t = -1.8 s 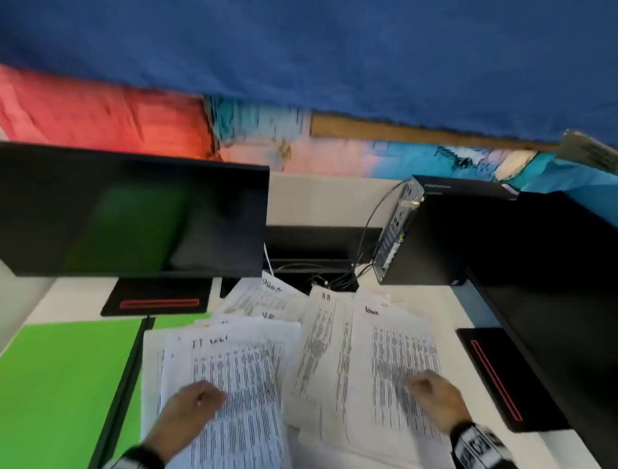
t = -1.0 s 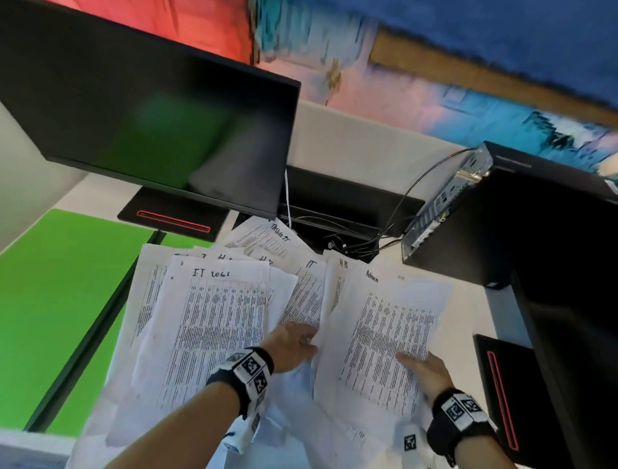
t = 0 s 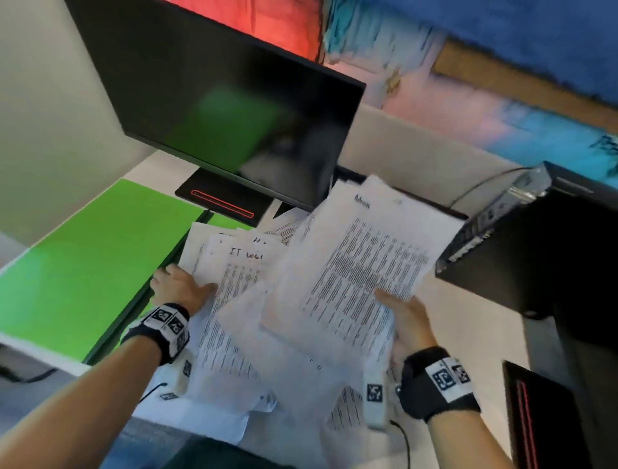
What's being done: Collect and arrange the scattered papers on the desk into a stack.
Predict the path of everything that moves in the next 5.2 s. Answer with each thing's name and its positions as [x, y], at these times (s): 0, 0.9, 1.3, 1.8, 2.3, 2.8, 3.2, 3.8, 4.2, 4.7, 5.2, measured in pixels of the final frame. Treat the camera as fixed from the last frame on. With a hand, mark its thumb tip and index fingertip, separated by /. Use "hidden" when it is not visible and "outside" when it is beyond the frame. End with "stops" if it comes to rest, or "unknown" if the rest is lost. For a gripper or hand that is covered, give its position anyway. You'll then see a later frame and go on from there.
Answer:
stack of printed white papers: [319, 295] [286, 318] [300, 318] [325, 290] [291, 321] [293, 322] [328, 309] [328, 152] [315, 192] [309, 191] [297, 223]
left hand: [217, 285]/[170, 273] [229, 292]/[211, 293] [240, 290]/[239, 283] [240, 286]/[239, 276] [253, 259]/[237, 233] [265, 294]/[245, 267] [279, 296]/[285, 280] [220, 196]/[229, 165] [251, 205]/[252, 176] [245, 178]/[231, 145] [258, 184]/[249, 162]
right hand: [368, 287]/[393, 289] [357, 333]/[389, 343] [372, 360]/[392, 370] [456, 273]/[450, 288] [328, 340]/[349, 355] [320, 327]/[332, 334] [344, 352]/[348, 349] [333, 224]/[348, 209] [316, 223]/[328, 211] [325, 205]/[347, 204] [310, 226]/[324, 206]

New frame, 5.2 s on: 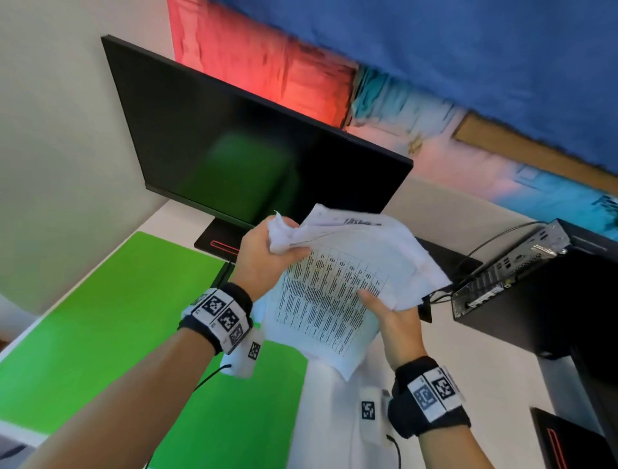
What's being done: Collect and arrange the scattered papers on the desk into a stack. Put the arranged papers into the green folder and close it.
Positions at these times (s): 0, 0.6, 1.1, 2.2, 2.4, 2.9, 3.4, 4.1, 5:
stack of printed white papers: [338, 285] [314, 250] [320, 276] [319, 285] [320, 280] [323, 275] [319, 279] [317, 267] [319, 283]
left hand: [308, 254]/[297, 231] [253, 243]/[262, 232] [261, 265]/[254, 237] [258, 237]/[252, 249] [257, 233]/[253, 250] [273, 268]/[269, 257] [254, 246]/[254, 253] [269, 242]/[254, 235] [265, 286]/[254, 266]
right hand: [361, 295]/[370, 272] [375, 296]/[369, 287] [404, 288]/[411, 265] [372, 314]/[403, 277] [374, 312]/[386, 271] [375, 300]/[381, 286] [359, 315]/[374, 301] [387, 301]/[409, 283] [368, 321]/[378, 307]

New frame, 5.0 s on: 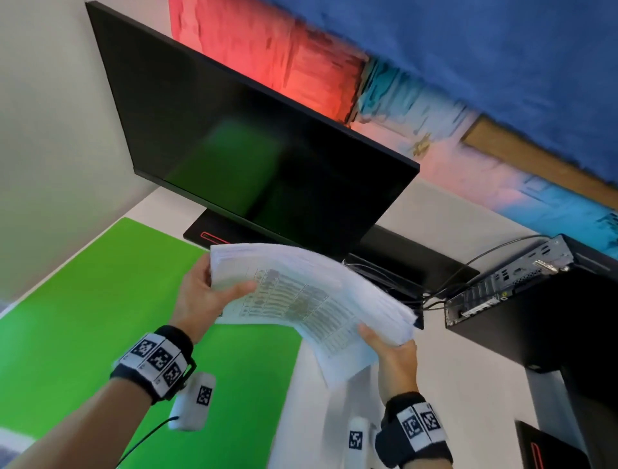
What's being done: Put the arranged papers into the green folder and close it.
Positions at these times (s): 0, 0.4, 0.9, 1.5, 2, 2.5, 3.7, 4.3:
stack of printed white papers: [309, 300] [299, 329] [278, 317] [312, 307] [247, 334] [163, 376] [205, 429] hidden
green folder with black spine: [154, 338] [154, 338] [154, 338] [154, 338] [154, 338] [170, 341] [210, 381] [229, 355]
left hand: [253, 287]/[243, 265] [255, 299]/[243, 278] [279, 262]/[268, 258] [300, 282]/[291, 253] [231, 302]/[212, 313] [59, 310]/[11, 306] [203, 327]/[165, 362] [302, 415]/[304, 376]
right hand: [359, 329]/[371, 315] [359, 351]/[368, 335] [363, 317]/[409, 268] [368, 311]/[362, 300] [318, 329]/[319, 316] [251, 375]/[269, 372] [318, 379]/[312, 411] [364, 448]/[358, 461]

